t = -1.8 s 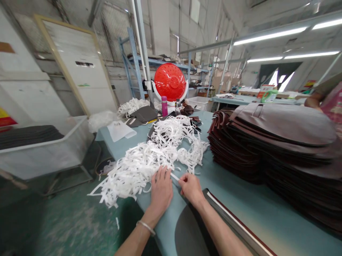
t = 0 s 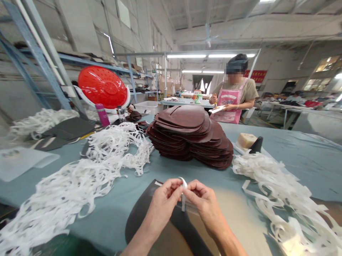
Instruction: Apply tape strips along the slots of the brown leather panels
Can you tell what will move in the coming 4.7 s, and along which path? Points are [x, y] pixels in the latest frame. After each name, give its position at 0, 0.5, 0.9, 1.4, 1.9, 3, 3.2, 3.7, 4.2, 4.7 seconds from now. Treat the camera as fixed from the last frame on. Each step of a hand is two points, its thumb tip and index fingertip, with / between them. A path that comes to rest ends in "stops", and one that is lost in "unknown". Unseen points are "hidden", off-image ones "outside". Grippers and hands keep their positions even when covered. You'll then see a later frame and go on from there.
brown slotted leather panel: [174, 229] [174, 229] [174, 229] outside [182, 255] [182, 255] [182, 255] [182, 253] stops
white tape strip: [184, 191] [183, 191] [200, 209] [201, 243] [185, 230] [185, 218] stops
white tape strip: hidden [175, 200] [116, 170] [130, 171] stops
left hand: [183, 188]/[184, 187] [169, 182]/[169, 186] [119, 169]/[118, 165] [158, 228]/[159, 222] [163, 221]/[161, 233] [157, 210]/[155, 217] [157, 211]/[155, 217] [154, 233]/[169, 216] [155, 233]/[174, 217] [166, 234]/[182, 219]
right hand: [185, 187]/[186, 195] [194, 196]/[195, 205] [204, 213]/[208, 222] [203, 245]/outside [208, 233]/[210, 250] [213, 227]/[216, 235] [213, 226]/[216, 235] [218, 232]/[218, 234] stops

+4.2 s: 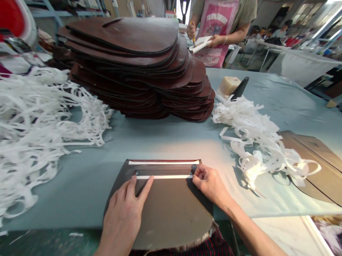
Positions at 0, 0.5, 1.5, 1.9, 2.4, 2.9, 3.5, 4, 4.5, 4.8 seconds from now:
brown slotted leather panel: [161, 203] [162, 203] [163, 200] [162, 200] [162, 195] [153, 197] [155, 189] [152, 191] [153, 195] [152, 192]
white tape strip: [165, 176] [163, 176] [164, 176] [164, 176] [158, 173] [150, 172] [162, 173] [163, 174] [154, 170] [151, 169]
left hand: [131, 198]/[151, 178] [144, 195]/[160, 177] [143, 194]/[161, 175] [143, 194]/[161, 175] [137, 186]/[149, 169] [120, 165]/[115, 153] [121, 174]/[120, 173] [123, 175]/[132, 164] [125, 175]/[134, 164] [126, 176]/[136, 166]
right hand: [197, 178]/[197, 181] [198, 179]/[197, 180] [197, 178]/[197, 180] [197, 179]/[197, 178] [176, 178]/[169, 180] [161, 175]/[162, 172] [140, 164]/[139, 167] [139, 171]/[134, 169] [183, 181]/[175, 177] [155, 175]/[151, 171]

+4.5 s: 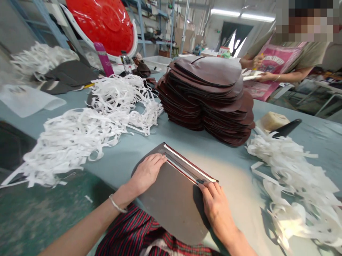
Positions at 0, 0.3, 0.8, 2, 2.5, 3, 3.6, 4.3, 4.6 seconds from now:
brown slotted leather panel: [175, 193] [174, 191] [173, 189] [164, 191] [182, 168] [188, 178] [184, 172] stops
white tape strip: [183, 171] [181, 169] [188, 170] [178, 182] [166, 166] stops
white tape strip: [136, 129] [136, 129] [136, 129] [136, 129] [136, 129] [151, 132] [184, 190] [177, 186] [177, 186]
left hand: [160, 166]/[168, 160] [160, 167]/[169, 162] [161, 168]/[169, 163] [173, 202]/[174, 169] [165, 157]/[172, 153] [152, 135]/[153, 138] [163, 182]/[161, 191] [146, 174]/[146, 178] [146, 174]/[146, 177]
right hand: [206, 194]/[199, 187] [182, 177]/[179, 172] [208, 200]/[201, 189] [196, 210]/[188, 203] unknown

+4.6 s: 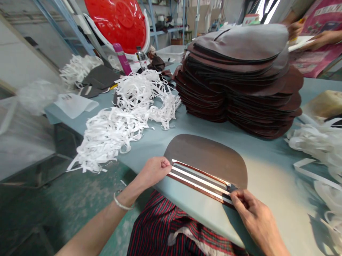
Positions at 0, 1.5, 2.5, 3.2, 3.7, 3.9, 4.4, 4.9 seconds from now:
brown slotted leather panel: [207, 165] [202, 163] [202, 156] [204, 163] [201, 160] [203, 159] [205, 165] [204, 161]
white tape strip: [200, 180] [197, 179] [192, 166] [205, 176] [196, 171] [194, 169] [207, 180] [198, 173]
left hand: [169, 167]/[169, 170] [177, 188]/[187, 176] [177, 165]/[178, 157] [174, 165]/[180, 154] [174, 165]/[179, 156] [175, 166]/[180, 157] stops
right hand: [232, 194]/[233, 201] [236, 197]/[237, 202] [216, 175]/[215, 179] [180, 162]/[176, 158] [226, 200]/[217, 190] [214, 180]/[208, 179] [189, 171]/[186, 168] [227, 202]/[220, 199]

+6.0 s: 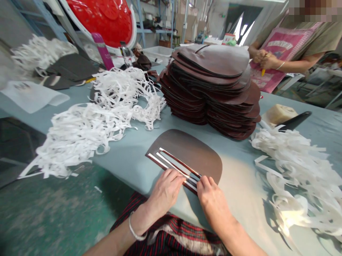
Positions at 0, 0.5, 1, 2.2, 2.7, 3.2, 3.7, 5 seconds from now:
white tape strip: [179, 170] [179, 170] [179, 170] [180, 141] [181, 157] [161, 165] [165, 166] [205, 124]
left hand: [182, 183]/[188, 181] [180, 184]/[187, 182] [181, 184]/[188, 183] [185, 140]/[189, 148] [177, 162]/[186, 170] [132, 180]/[134, 187] [137, 172]/[133, 184] [76, 138]/[73, 132]
right hand: [204, 188]/[199, 191] [203, 180]/[201, 185] [204, 187]/[201, 189] [187, 126]/[191, 137] [191, 147]/[199, 159] [178, 156]/[184, 166] [187, 157]/[190, 166] [131, 129]/[128, 130]

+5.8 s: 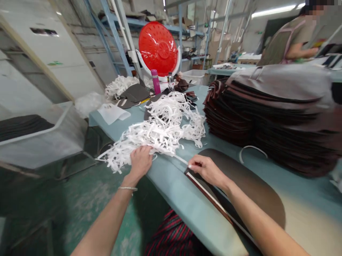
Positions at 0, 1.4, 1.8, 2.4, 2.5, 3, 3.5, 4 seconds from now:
white tape strip: [182, 160] hidden hidden [238, 220] [236, 218] [235, 213] stops

